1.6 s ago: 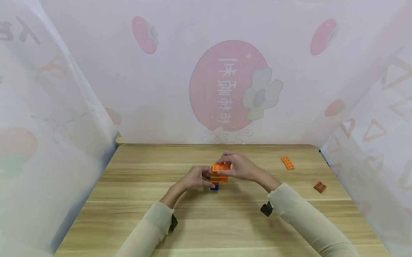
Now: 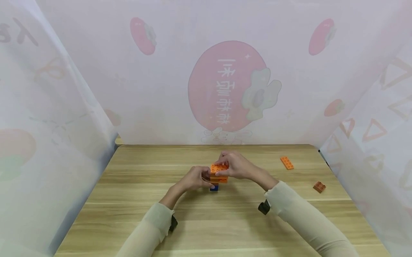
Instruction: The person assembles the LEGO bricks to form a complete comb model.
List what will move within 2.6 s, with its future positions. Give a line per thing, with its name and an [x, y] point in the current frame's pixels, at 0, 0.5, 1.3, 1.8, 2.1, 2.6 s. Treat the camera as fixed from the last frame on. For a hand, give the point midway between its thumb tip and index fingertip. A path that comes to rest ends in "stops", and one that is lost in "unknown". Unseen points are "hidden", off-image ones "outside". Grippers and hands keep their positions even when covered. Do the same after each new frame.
right hand: [207, 169] [207, 170] [208, 170] [209, 169] [215, 168] [230, 169]

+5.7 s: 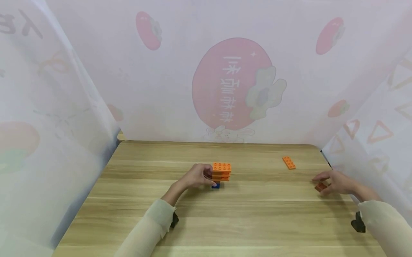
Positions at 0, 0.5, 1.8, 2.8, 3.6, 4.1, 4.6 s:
square brown LEGO brick: [321, 186] [321, 188] [315, 185] [300, 178] [283, 173] [271, 168] [259, 164]
right hand: [306, 187] [308, 189] [304, 186] [288, 178] [273, 174] [260, 169] [248, 164]

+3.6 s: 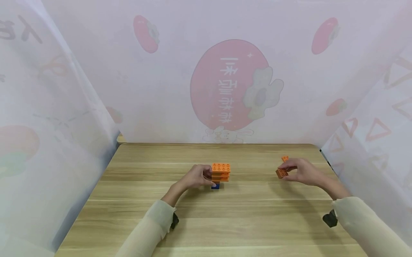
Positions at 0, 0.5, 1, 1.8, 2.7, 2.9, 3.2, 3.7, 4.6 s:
square brown LEGO brick: [281, 173] [270, 168] [257, 163] [238, 162] [221, 163] [219, 162] stops
right hand: [272, 173] [259, 168] [247, 164] [227, 164] [210, 164] [208, 164] stops

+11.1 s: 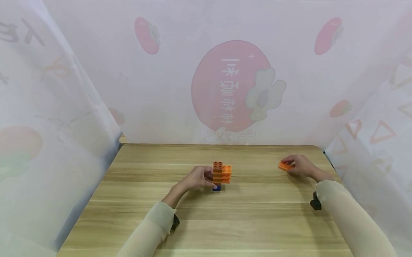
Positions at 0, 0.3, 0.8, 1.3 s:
flat orange LEGO plate: [286, 166] [284, 166] [278, 163] [269, 161]
right hand: [276, 166] [274, 164] [267, 162] [258, 161]

